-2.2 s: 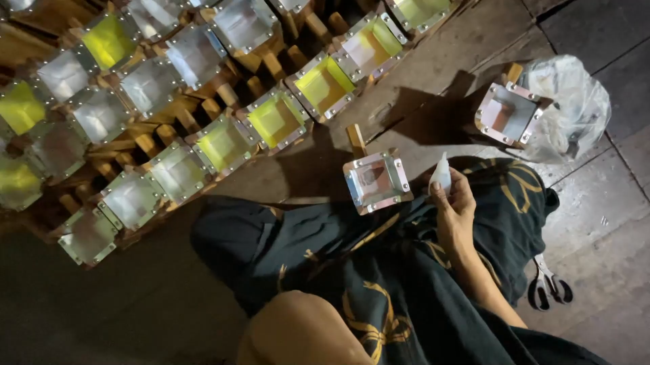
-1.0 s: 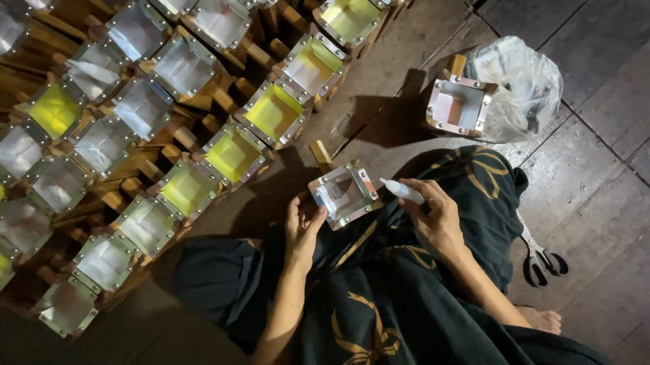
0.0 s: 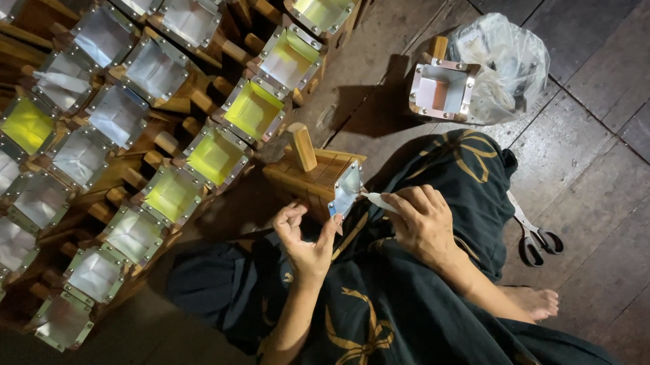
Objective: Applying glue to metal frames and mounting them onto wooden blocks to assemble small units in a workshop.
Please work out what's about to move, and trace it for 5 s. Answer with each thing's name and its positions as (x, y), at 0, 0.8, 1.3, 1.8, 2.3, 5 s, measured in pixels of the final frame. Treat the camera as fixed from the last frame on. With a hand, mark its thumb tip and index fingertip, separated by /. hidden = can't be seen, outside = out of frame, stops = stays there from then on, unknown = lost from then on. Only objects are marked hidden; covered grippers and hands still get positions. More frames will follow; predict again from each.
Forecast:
wooden block with peg handle and blue-marked metal frame: (317, 180) (314, 184) (318, 186) (330, 189) (335, 188) outside
small white glue bottle: (384, 202) (375, 201) (376, 202) (406, 166) (388, 165) hidden
left hand: (338, 217)/(296, 211) (344, 219)/(302, 216) (345, 220)/(304, 221) (333, 218)/(293, 214) (320, 198)/(304, 191) outside
right hand: (388, 206)/(384, 197) (386, 207)/(377, 201) (386, 200)/(380, 200) (402, 169)/(405, 158) (383, 171)/(389, 159) unknown

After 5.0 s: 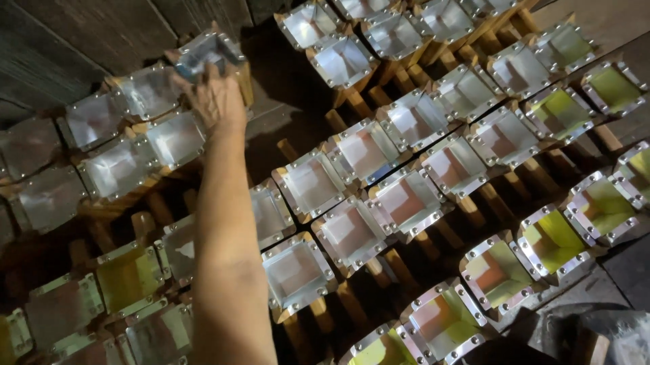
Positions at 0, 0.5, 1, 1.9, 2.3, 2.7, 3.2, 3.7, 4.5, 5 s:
wooden block with peg handle and blue-marked metal frame: (210, 63) (204, 70) (213, 89) (213, 89) (213, 89) (213, 89) (213, 89) hidden hidden hidden
left hand: (225, 79)/(229, 68) (213, 90)/(216, 75) (342, 150)/(343, 119) outside outside outside outside outside outside outside

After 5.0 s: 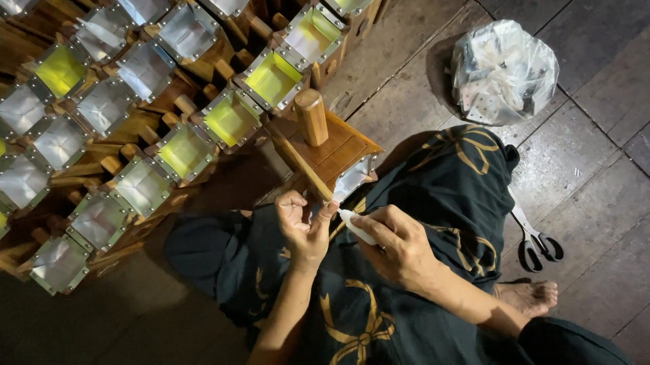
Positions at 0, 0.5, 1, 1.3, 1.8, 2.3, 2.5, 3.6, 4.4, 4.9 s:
wooden block with peg handle and metal frame: (325, 150) (336, 160) (336, 162) (345, 162) (346, 162) (348, 163) (349, 163) (337, 187) stops
small white glue bottle: (359, 226) (396, 194) (394, 183) (388, 184) (383, 183) (384, 184) (381, 185) (377, 195) (383, 185) (375, 165)
left hand: (327, 205)/(296, 209) (340, 201)/(312, 203) (335, 186)/(313, 188) (334, 189)/(314, 190) (334, 191)/(314, 191) (338, 193)/(316, 193) (340, 193)/(318, 193) (351, 177)/(329, 162) stops
right hand: (358, 232)/(352, 223) (396, 204)/(397, 187) (390, 187)/(392, 174) (385, 187)/(384, 175) (379, 185)/(379, 174) (380, 187)/(380, 176) (378, 187)/(378, 177) (377, 196)/(376, 193) (382, 188)/(381, 181) (374, 167)/(374, 162)

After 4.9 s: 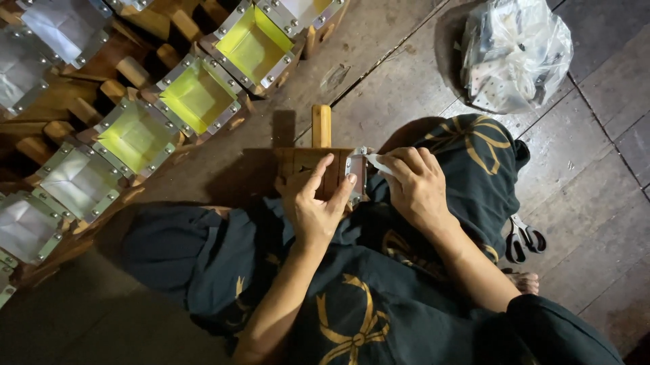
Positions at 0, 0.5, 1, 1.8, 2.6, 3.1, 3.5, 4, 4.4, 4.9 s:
wooden block with peg handle and metal frame: (322, 174) (320, 173) (319, 171) (292, 179) (286, 182) (286, 182) (292, 177) (316, 183) stops
small white glue bottle: (382, 164) (385, 165) (376, 112) (371, 133) (371, 133) (371, 133) (372, 130) (378, 151) (363, 162) (363, 164)
left hand: (356, 179)/(332, 160) (353, 175)/(328, 157) (312, 173)/(284, 162) (267, 186)/(250, 181) (263, 187)/(251, 185) (266, 184)/(253, 181) (264, 177)/(252, 170) (294, 160)/(282, 150) (291, 154)/(281, 148) (289, 155)/(279, 150)
right hand: (380, 166)/(380, 159) (382, 166)/(383, 160) (377, 109)/(388, 110) (341, 162)/(349, 134) (307, 169)/(311, 147) (347, 151)/(360, 150) (358, 132)/(366, 129) (384, 155)/(384, 138) (369, 159)/(360, 153) (359, 158)/(353, 159)

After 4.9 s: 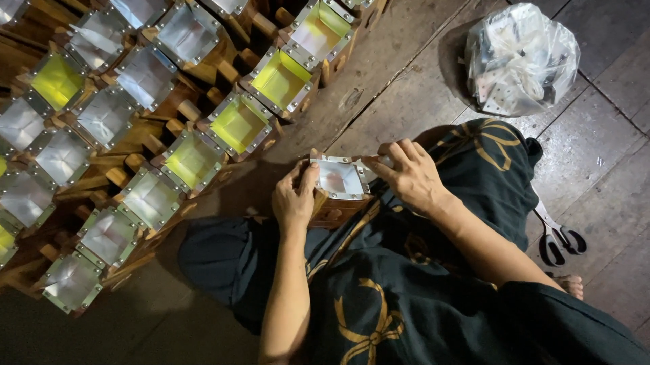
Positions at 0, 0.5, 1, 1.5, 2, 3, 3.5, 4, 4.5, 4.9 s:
wooden block with peg handle and metal frame: (338, 189) (339, 189) (335, 189) (339, 211) (347, 210) (348, 210) (353, 177) (365, 161) (350, 170) (347, 168)
small white glue bottle: (376, 162) (372, 164) (384, 160) (379, 163) (377, 166) (371, 170) (412, 147) (406, 122) (415, 163) (368, 215)
left hand: (314, 164)/(306, 163) (317, 166)/(308, 163) (309, 178)/(303, 168) (335, 167)/(339, 171) (351, 164)/(350, 178) (345, 165)/(341, 181) (332, 160)/(329, 143) (328, 180)/(337, 181) (321, 176)/(337, 173) (321, 172)/(329, 175)
right hand: (374, 161)/(369, 162) (369, 163)/(370, 166) (380, 166)/(384, 150) (390, 161)/(383, 157) (384, 162)/(383, 165) (376, 166)/(376, 169) (401, 156)/(406, 145) (400, 129)/(405, 120) (407, 178)/(415, 159) (363, 224)/(365, 213)

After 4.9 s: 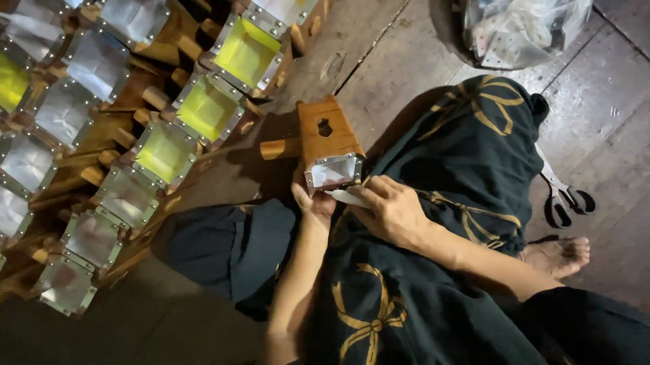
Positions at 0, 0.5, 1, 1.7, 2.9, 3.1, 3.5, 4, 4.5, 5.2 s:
wooden block with peg handle and metal frame: (330, 144) (336, 142) (337, 142) (336, 144) (342, 143) (343, 143) (351, 141) (348, 142) (330, 145) (333, 144)
small white glue bottle: (350, 198) (334, 194) (331, 195) (375, 191) (368, 192) (366, 192) (370, 191) (368, 190) (337, 194) (352, 178)
left hand: (302, 152)/(311, 154) (306, 156)/(317, 147) (307, 161)/(320, 151) (299, 158)/(310, 152) (307, 155)/(316, 149) (309, 154)/(315, 147) (315, 160)/(314, 156) (316, 156)/(312, 160) (296, 158)/(312, 158) (297, 151)/(315, 145)
right hand: (350, 204)/(351, 193) (338, 201)/(336, 193) (338, 201)/(340, 199) (380, 195)/(378, 186) (370, 192)/(368, 190) (368, 193)/(368, 191) (373, 194)/(372, 195) (374, 192)/(380, 204) (343, 197)/(341, 190) (356, 182)/(357, 171)

